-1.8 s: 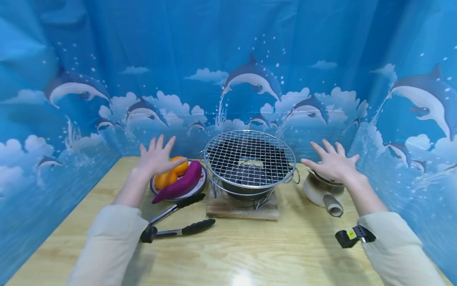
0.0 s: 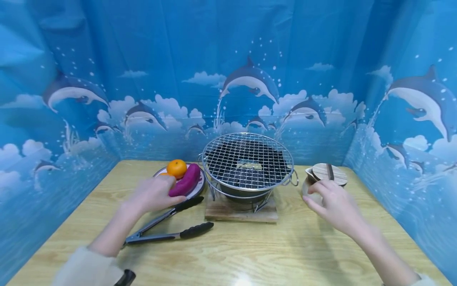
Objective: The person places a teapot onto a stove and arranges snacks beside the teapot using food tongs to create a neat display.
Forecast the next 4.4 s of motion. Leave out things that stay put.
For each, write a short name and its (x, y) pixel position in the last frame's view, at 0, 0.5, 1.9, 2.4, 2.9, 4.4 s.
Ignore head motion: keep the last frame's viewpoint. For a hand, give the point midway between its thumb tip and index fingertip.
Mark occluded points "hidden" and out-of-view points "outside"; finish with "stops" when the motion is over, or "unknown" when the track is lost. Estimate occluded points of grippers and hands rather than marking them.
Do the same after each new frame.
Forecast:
left hand: (178, 197) (193, 207) (214, 218) stops
right hand: (306, 197) (307, 207) (329, 197) (325, 201) (324, 205) (335, 202)

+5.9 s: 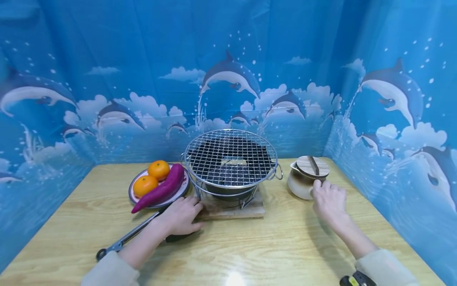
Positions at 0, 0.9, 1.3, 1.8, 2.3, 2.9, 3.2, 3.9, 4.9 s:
ceramic teapot with wooden lid: (308, 177) (309, 178) (309, 178) (307, 173) (308, 166) (307, 157) (305, 151) (304, 146) (299, 133)
right hand: (318, 192) (326, 199) (326, 197) (328, 191) (331, 185) (330, 174) (330, 169) (328, 163) (324, 152)

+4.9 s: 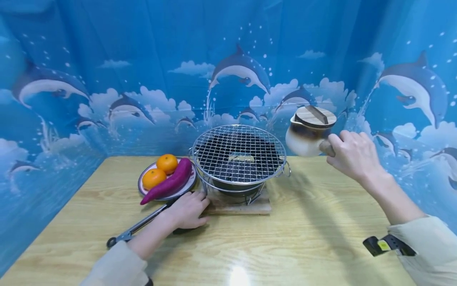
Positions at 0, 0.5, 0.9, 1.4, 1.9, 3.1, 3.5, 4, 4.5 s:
ceramic teapot with wooden lid: (309, 131) (309, 124) (302, 124) (291, 123) (283, 123) (266, 125) (264, 127) stops
right hand: (335, 151) (338, 144) (331, 142) (319, 142) (311, 141) (292, 139) (291, 140) (289, 142) (288, 143)

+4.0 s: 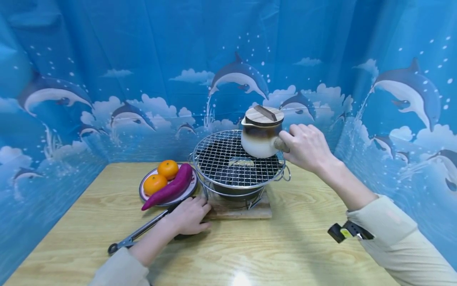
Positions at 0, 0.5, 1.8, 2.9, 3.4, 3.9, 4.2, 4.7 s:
left hand: (209, 219) (209, 220) (209, 220) (209, 220) (209, 220) (209, 220) (207, 219) (193, 222)
right hand: (288, 146) (286, 147) (285, 147) (282, 147) (287, 148) (299, 160) (297, 172) (283, 196)

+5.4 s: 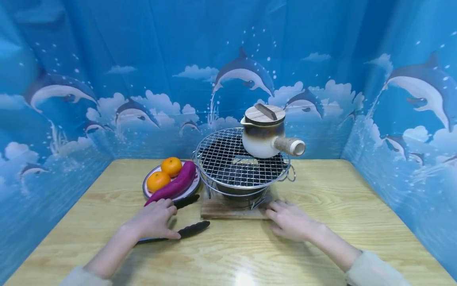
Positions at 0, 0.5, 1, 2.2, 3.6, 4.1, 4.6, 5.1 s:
metal food tongs with black tips: (166, 230) (166, 230) (163, 222) (163, 221) (149, 204) (140, 196) (131, 191) (124, 190)
left hand: (177, 227) (173, 228) (172, 231) (172, 227) (160, 204) (146, 195) (137, 190) (130, 191)

